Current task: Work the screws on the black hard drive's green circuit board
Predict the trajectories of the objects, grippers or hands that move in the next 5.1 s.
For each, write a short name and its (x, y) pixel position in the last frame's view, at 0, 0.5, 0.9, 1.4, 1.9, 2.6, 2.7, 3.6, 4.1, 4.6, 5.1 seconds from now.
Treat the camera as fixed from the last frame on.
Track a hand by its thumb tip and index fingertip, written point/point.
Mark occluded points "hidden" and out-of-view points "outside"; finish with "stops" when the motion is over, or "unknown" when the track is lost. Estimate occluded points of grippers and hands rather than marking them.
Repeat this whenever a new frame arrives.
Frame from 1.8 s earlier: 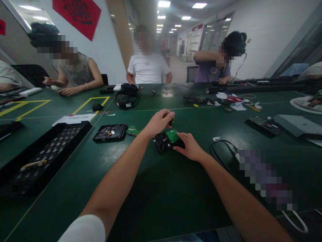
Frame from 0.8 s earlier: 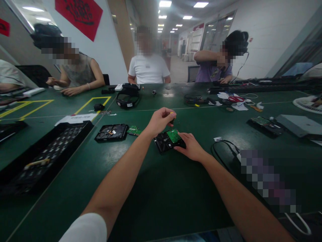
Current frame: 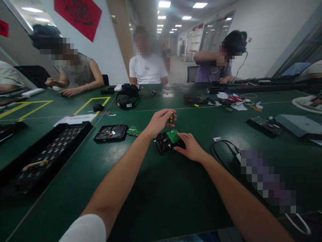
left hand: (174, 111)/(176, 113) (179, 117)/(170, 117) (179, 116)/(179, 116) (178, 113)/(177, 116) (173, 112)/(173, 114) (173, 110)/(176, 114) (175, 111)/(177, 114) (176, 113)/(177, 117) (178, 114)/(177, 118) (177, 114)/(174, 117) (172, 112)/(177, 111)

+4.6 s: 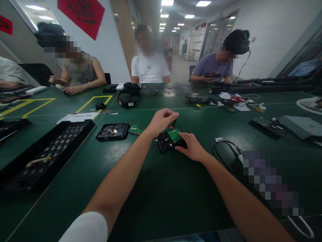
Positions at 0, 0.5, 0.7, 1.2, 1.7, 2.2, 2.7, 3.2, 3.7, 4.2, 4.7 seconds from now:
right hand: (176, 146)/(177, 133) (176, 147)/(177, 133) (176, 147)/(177, 131) (184, 136)/(182, 132) (186, 135)/(183, 132) (183, 137)/(180, 133) stops

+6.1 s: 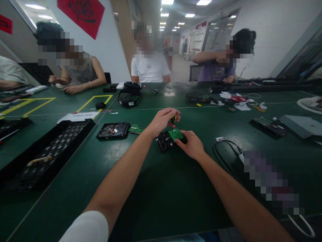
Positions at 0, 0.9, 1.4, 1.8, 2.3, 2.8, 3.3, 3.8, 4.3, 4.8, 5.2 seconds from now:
left hand: (177, 111)/(180, 114) (174, 111)/(178, 112) (178, 114)/(176, 114) (178, 113)/(179, 113) (180, 115)/(178, 113) (175, 110)/(178, 114) (177, 110)/(178, 113) (180, 113)/(173, 115) (180, 114)/(174, 115) (181, 116)/(176, 115) (180, 113)/(179, 116)

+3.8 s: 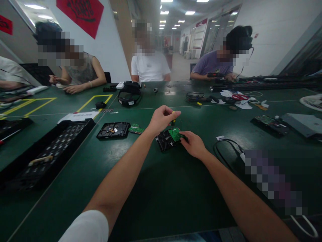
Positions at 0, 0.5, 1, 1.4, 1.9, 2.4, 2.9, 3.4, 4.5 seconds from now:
left hand: (180, 111)/(173, 114) (181, 113)/(174, 113) (182, 115)/(176, 114) (180, 111)/(179, 114) (181, 113)/(174, 114) (180, 113)/(180, 112) (177, 108)/(179, 113) (178, 111)/(177, 112) (178, 110)/(176, 111)

